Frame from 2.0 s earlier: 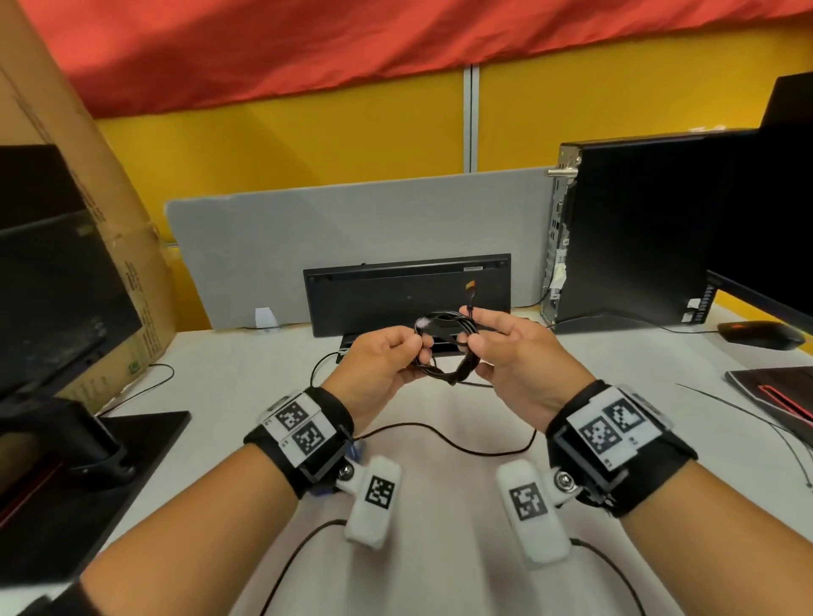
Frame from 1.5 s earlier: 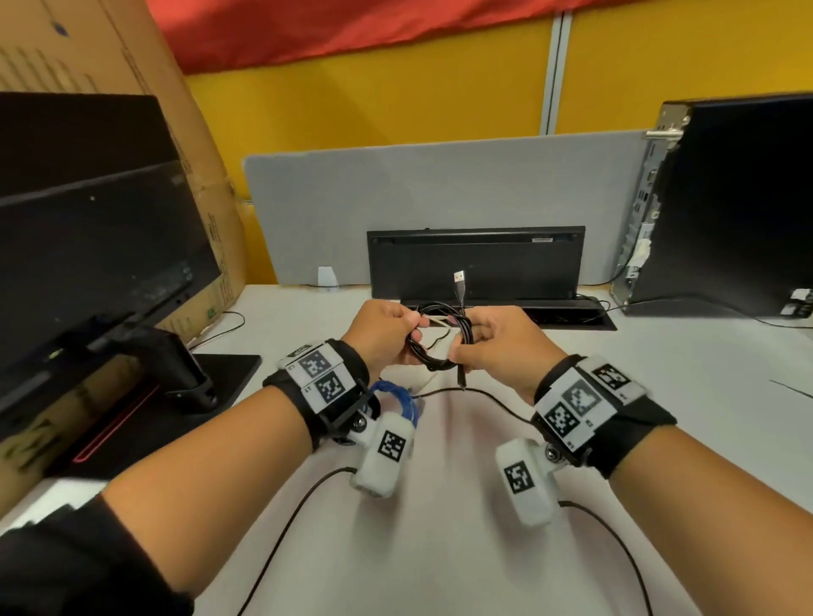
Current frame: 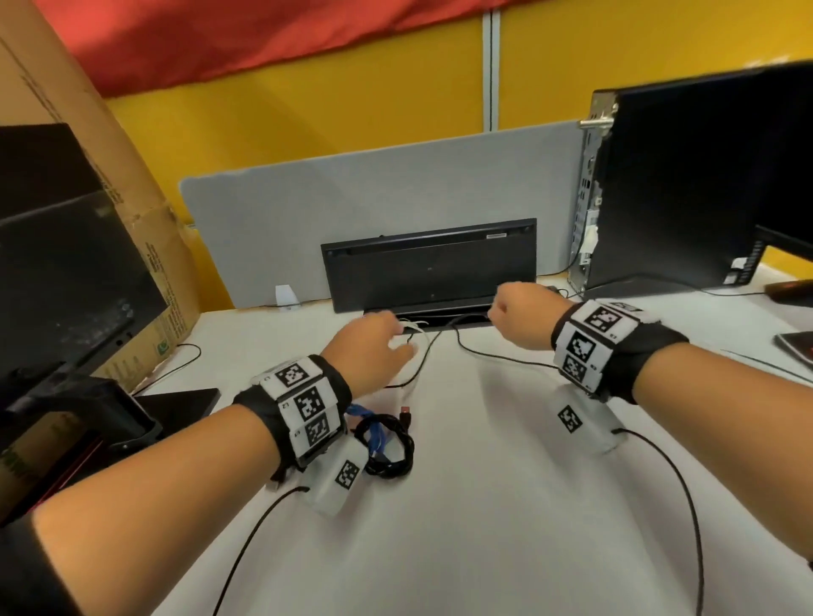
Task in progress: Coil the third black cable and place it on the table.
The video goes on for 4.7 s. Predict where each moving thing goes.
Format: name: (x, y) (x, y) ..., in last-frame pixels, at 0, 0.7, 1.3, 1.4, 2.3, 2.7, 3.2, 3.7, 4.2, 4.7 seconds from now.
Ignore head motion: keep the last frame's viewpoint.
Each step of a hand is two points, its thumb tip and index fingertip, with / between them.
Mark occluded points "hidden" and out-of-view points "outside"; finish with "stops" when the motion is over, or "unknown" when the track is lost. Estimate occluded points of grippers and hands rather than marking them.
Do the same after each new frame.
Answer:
thin black USB cable: (455, 326) (548, 203) (568, 228) (552, 202) (603, 216) (651, 261) (563, 300) (584, 306) (593, 313) (514, 250)
left hand: (414, 340)/(403, 329) (411, 219)/(410, 242) (493, 207)/(489, 231) (518, 207)/(514, 230) (433, 241)/(431, 262) (471, 275)/(471, 305) (466, 218)/(448, 171) (502, 315)/(507, 272) (544, 364)/(600, 346) (487, 248)/(513, 240)
right hand: (497, 310)/(504, 326) (678, 189)/(681, 197) (583, 231)/(573, 218) (530, 219)/(526, 198) (717, 197)/(711, 214) (740, 237)/(743, 253) (637, 367)/(642, 394) (646, 268)/(646, 303) (645, 235)/(630, 262) (539, 265)/(536, 286)

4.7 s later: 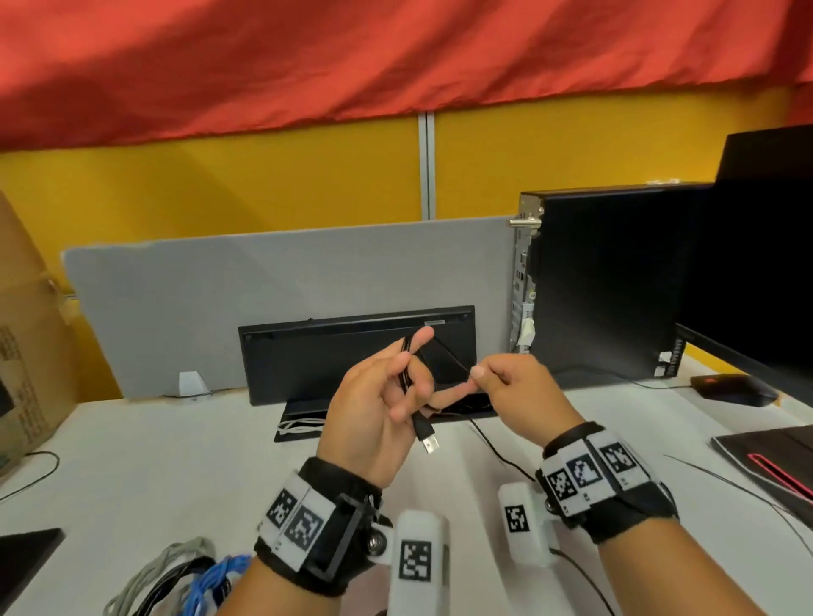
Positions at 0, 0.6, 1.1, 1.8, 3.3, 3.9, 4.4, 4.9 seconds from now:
thin black USB cable: (442, 368) (385, 383) (445, 407) (416, 390) (406, 389) (435, 401) (450, 391) (463, 389)
left hand: (414, 359)/(443, 349) (370, 336)/(364, 309) (440, 392)/(473, 374) (393, 345)/(422, 329) (378, 344)/(404, 329) (422, 375)/(442, 349) (440, 368)/(453, 392) (447, 400)/(480, 400)
right hand: (475, 368)/(472, 394) (429, 417)/(423, 439) (470, 352)/(469, 382) (442, 402)/(436, 427) (440, 421)/(432, 435) (475, 399)/(476, 424) (510, 333)/(497, 326) (525, 324)/(538, 322)

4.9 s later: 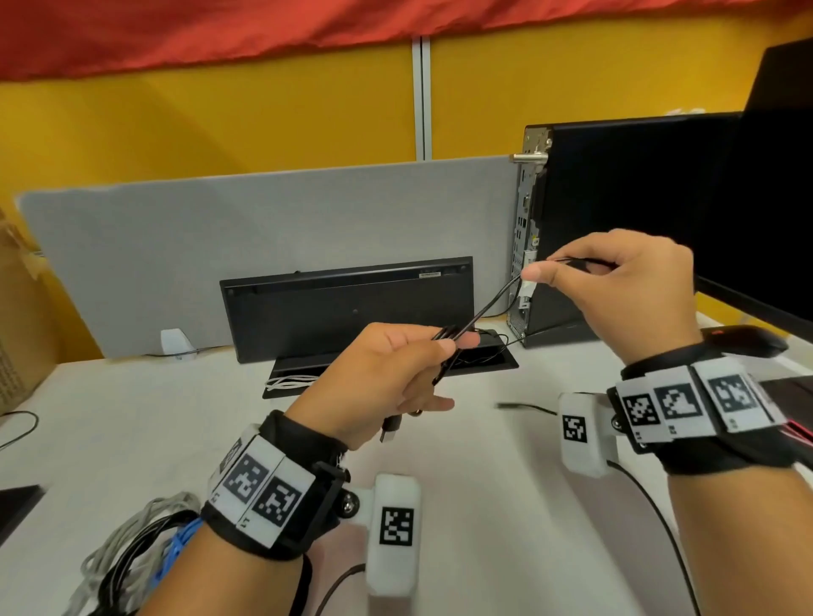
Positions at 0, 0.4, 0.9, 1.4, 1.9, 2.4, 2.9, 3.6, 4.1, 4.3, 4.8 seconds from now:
thin black USB cable: (460, 333) (441, 342) (410, 327) (432, 345) (427, 349) (426, 356) (407, 350) (386, 339) (396, 343) (395, 342) (397, 334)
left hand: (442, 345)/(479, 344) (428, 315)/(470, 317) (390, 301)/(395, 323) (405, 316)/(417, 340) (405, 309)/(404, 335) (407, 315)/(404, 339) (386, 303)/(386, 335) (360, 306)/(364, 328) (370, 311)/(377, 333) (367, 306)/(375, 330) (366, 294)/(367, 321)
right hand: (530, 259)/(544, 259) (508, 296)/(501, 303) (437, 315)/(432, 280) (449, 335)/(420, 326) (428, 342)/(410, 330) (439, 317)/(423, 287) (422, 315)/(407, 314) (483, 298)/(456, 286) (497, 326)/(485, 326) (480, 332)/(468, 326) (437, 324)/(423, 327)

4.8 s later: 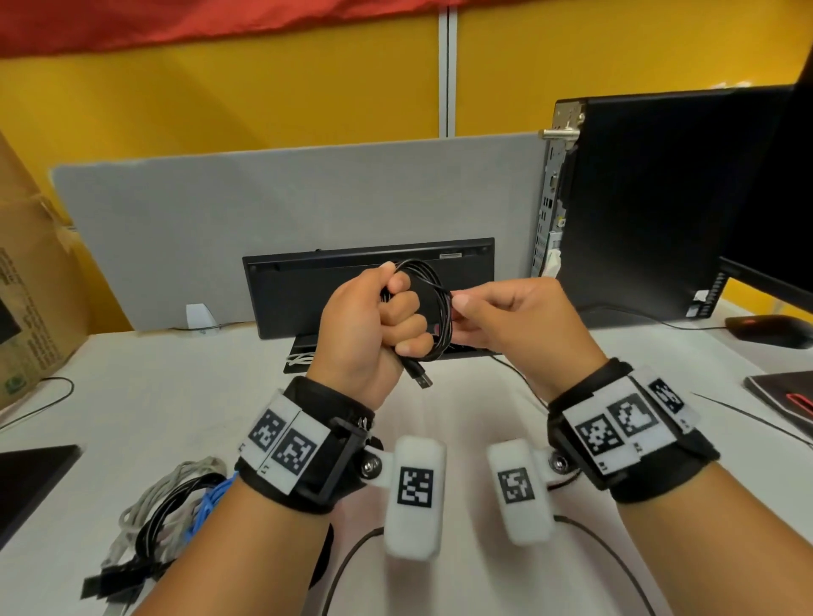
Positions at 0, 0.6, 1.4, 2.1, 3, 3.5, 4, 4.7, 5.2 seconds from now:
thin black USB cable: (422, 310) (438, 316) (445, 317) (370, 298) (449, 330) (465, 347) (447, 333) (445, 345) (457, 334)
left hand: (392, 269)/(394, 295) (406, 279)/(413, 302) (412, 285)/(431, 307) (332, 273)/(349, 282) (458, 320)/(474, 345) (448, 296)/(477, 333) (419, 285)/(456, 321) (420, 308)/(435, 334) (431, 272)/(447, 317)
right hand: (461, 301)/(447, 304) (450, 322)/(437, 297) (447, 342)/(447, 278) (525, 306)/(496, 303) (458, 315)/(447, 335) (490, 277)/(468, 256) (460, 315)/(446, 264) (442, 325)/(436, 303) (477, 258)/(434, 295)

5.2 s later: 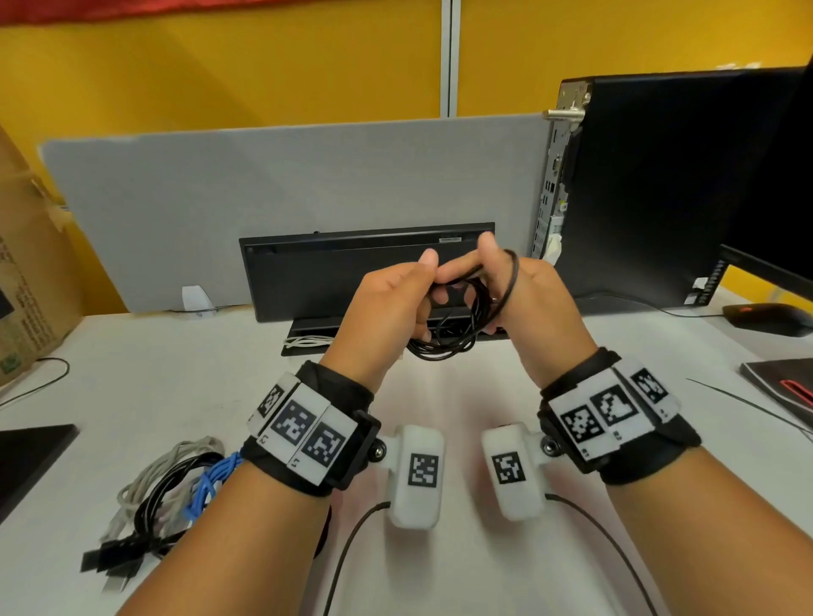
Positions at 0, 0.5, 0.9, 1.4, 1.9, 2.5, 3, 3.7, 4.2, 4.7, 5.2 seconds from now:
thin black USB cable: (457, 315) (437, 312) (437, 311) (441, 306) (446, 302) (418, 293) (430, 297) (452, 285) (439, 285) (448, 287) (407, 270)
left hand: (432, 252)/(448, 298) (416, 262)/(424, 296) (414, 262)/(421, 294) (418, 258)/(420, 291) (420, 259)/(425, 293) (389, 248)/(396, 284) (401, 273)/(420, 287) (425, 284)/(436, 287) (419, 285)/(430, 291) (420, 291)/(434, 289) (381, 270)/(392, 266)
right hand: (479, 238)/(435, 275) (553, 208)/(518, 223) (503, 257)/(496, 229) (471, 274)/(457, 270) (460, 286)/(444, 265) (461, 304)/(451, 310) (503, 262)/(495, 261) (465, 295)/(464, 286) (461, 283)/(446, 294) (456, 279)/(471, 306) (505, 285)/(496, 303)

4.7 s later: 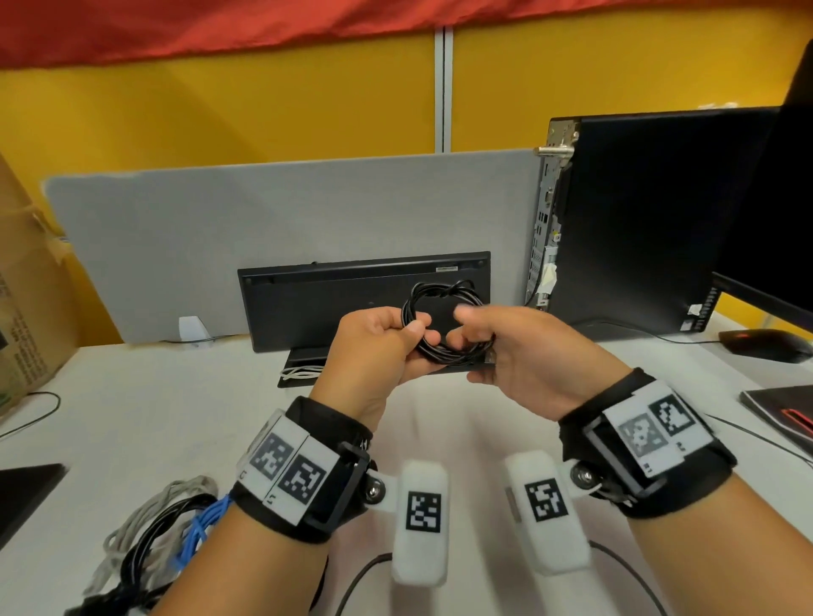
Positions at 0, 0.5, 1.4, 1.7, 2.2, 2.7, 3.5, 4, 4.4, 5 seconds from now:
thin black USB cable: (446, 323) (404, 304) (440, 332) (444, 339) (448, 333) (442, 322) (446, 308) (461, 316) (421, 303) (395, 323)
left hand: (417, 325)/(431, 324) (378, 305)/(389, 301) (428, 332)/(431, 322) (424, 301)/(440, 340) (414, 314)/(425, 336) (415, 308)/(433, 314) (417, 302)/(435, 305) (432, 319)/(451, 331) (390, 307)/(410, 308) (373, 319)/(374, 325)
right hand: (453, 315)/(469, 343) (502, 319)/(494, 337) (481, 330)/(491, 350) (481, 322)/(480, 340) (488, 295)/(492, 314) (489, 311)/(483, 314) (464, 308)/(458, 318) (471, 303)/(465, 283) (459, 340)/(450, 307) (405, 377)/(419, 402)

